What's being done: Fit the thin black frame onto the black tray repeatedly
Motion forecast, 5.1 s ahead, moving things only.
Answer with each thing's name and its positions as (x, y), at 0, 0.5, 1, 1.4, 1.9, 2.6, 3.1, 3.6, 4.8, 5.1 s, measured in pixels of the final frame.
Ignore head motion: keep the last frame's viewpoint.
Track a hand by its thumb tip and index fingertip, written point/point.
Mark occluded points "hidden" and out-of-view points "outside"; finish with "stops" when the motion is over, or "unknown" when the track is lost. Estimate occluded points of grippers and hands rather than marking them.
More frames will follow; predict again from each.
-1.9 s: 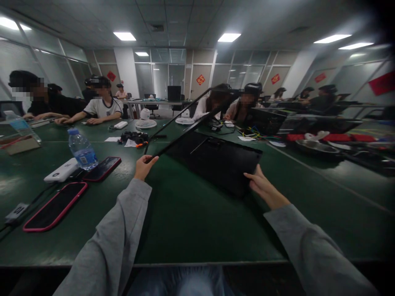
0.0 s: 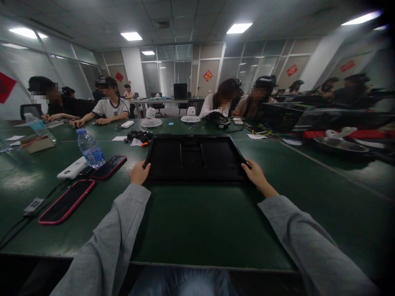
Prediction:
left hand: (149, 163)/(147, 161) (147, 164)/(147, 161) (148, 165)/(147, 163) (149, 165)/(147, 164) (148, 165)/(145, 164) (148, 163)/(145, 163) (148, 163)/(145, 163) (148, 160)/(147, 162) (189, 167)/(188, 154) (190, 170)/(192, 159)
right hand: (241, 163)/(242, 159) (244, 165)/(244, 161) (244, 166)/(243, 161) (245, 165)/(245, 160) (243, 166)/(243, 161) (243, 166)/(244, 161) (243, 166)/(244, 161) (243, 165)/(244, 160) (198, 168)/(201, 154) (193, 170)/(194, 159)

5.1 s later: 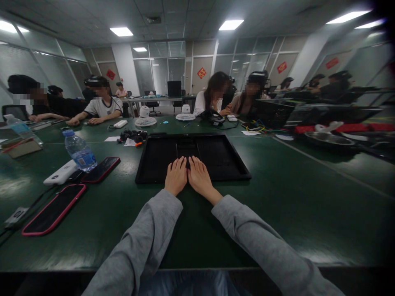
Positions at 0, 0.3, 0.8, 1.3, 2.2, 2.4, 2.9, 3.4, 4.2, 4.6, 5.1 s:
left hand: (186, 170)/(187, 158) (187, 172)/(195, 160) (185, 171)/(192, 160) (162, 160)/(158, 146) (145, 160)/(144, 155) (146, 160)/(144, 157) (147, 158)/(143, 156) (146, 159)/(144, 155) (145, 160)/(143, 157) stops
right hand: (189, 170)/(189, 158) (190, 171)/(187, 159) (191, 170)/(187, 160) (206, 161)/(207, 147) (240, 160)/(241, 156) stops

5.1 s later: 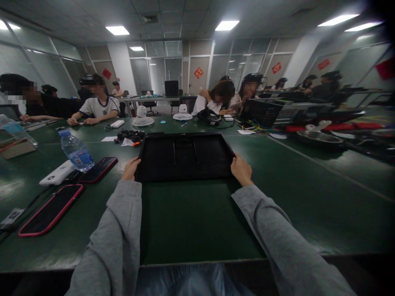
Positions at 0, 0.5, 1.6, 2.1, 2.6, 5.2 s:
black plastic tray: (185, 156) (184, 157) (187, 155) (186, 158) (184, 157) (307, 155)
left hand: (141, 160)/(140, 157) (141, 160)/(141, 156) (141, 160)/(140, 156) (141, 160)/(140, 157) (138, 159)/(139, 157) (132, 159)/(135, 160)
right hand: (235, 159)/(236, 155) (234, 158)/(241, 152) (164, 143)/(167, 134) (213, 155)/(218, 142) (233, 163)/(232, 153) unknown

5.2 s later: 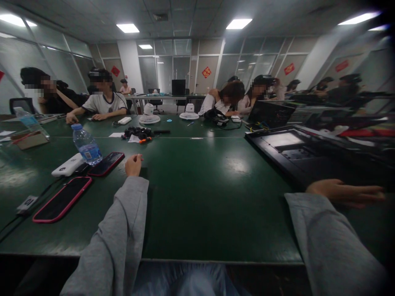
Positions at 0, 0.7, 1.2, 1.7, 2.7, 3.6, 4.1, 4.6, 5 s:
thin black rectangular frame: hidden (241, 129) (203, 140) (202, 140) (194, 151) (194, 152) (196, 141) (197, 141) (194, 141)
left hand: (139, 155)/(142, 156) (144, 153)/(146, 155) (148, 151)/(149, 154) (150, 152)/(150, 156) (151, 158)/(151, 160) (151, 157)/(151, 166) (148, 153)/(148, 152) (150, 152)/(148, 151) (147, 151)/(145, 150)

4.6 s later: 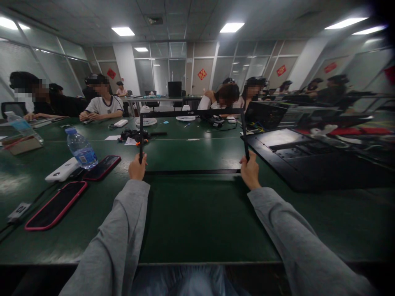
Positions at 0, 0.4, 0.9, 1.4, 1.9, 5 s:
thin black rectangular frame: (193, 142) (189, 143) (191, 150) (191, 158) (191, 161) (196, 130)
black plastic tray: (314, 158) (314, 158) (314, 158) (314, 158) (314, 158) (195, 159)
left hand: (145, 155)/(144, 154) (142, 154)/(141, 153) (147, 158)/(146, 159) (148, 164)/(146, 163) (148, 164)/(146, 162) (154, 162)/(149, 160)
right hand: (244, 158)/(246, 151) (236, 161)/(241, 153) (239, 160)/(240, 154) (236, 165)/(237, 163) (237, 164)/(236, 162) (239, 165)/(237, 156)

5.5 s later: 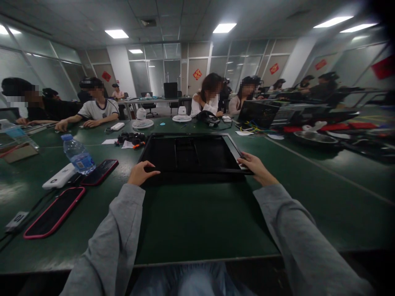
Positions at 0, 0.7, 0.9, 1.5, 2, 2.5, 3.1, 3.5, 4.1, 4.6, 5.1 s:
left hand: (159, 172)/(153, 168) (160, 180)/(153, 181) (154, 167)/(150, 169) (144, 166)/(141, 168) (144, 164)/(140, 166) (142, 163)/(140, 164) (151, 163)/(148, 159) (174, 171)/(173, 162) (173, 171)/(170, 160) (173, 172)/(172, 162) (180, 177)/(173, 163)
right hand: (236, 157)/(237, 154) (235, 160)/(234, 152) (235, 162)/(234, 154) (235, 162)/(234, 155) (235, 162)/(235, 155) (235, 162)/(235, 155) (232, 159)/(233, 152) (212, 164)/(212, 154) (212, 165)/(212, 155) (213, 165)/(210, 159) (211, 166)/(210, 160)

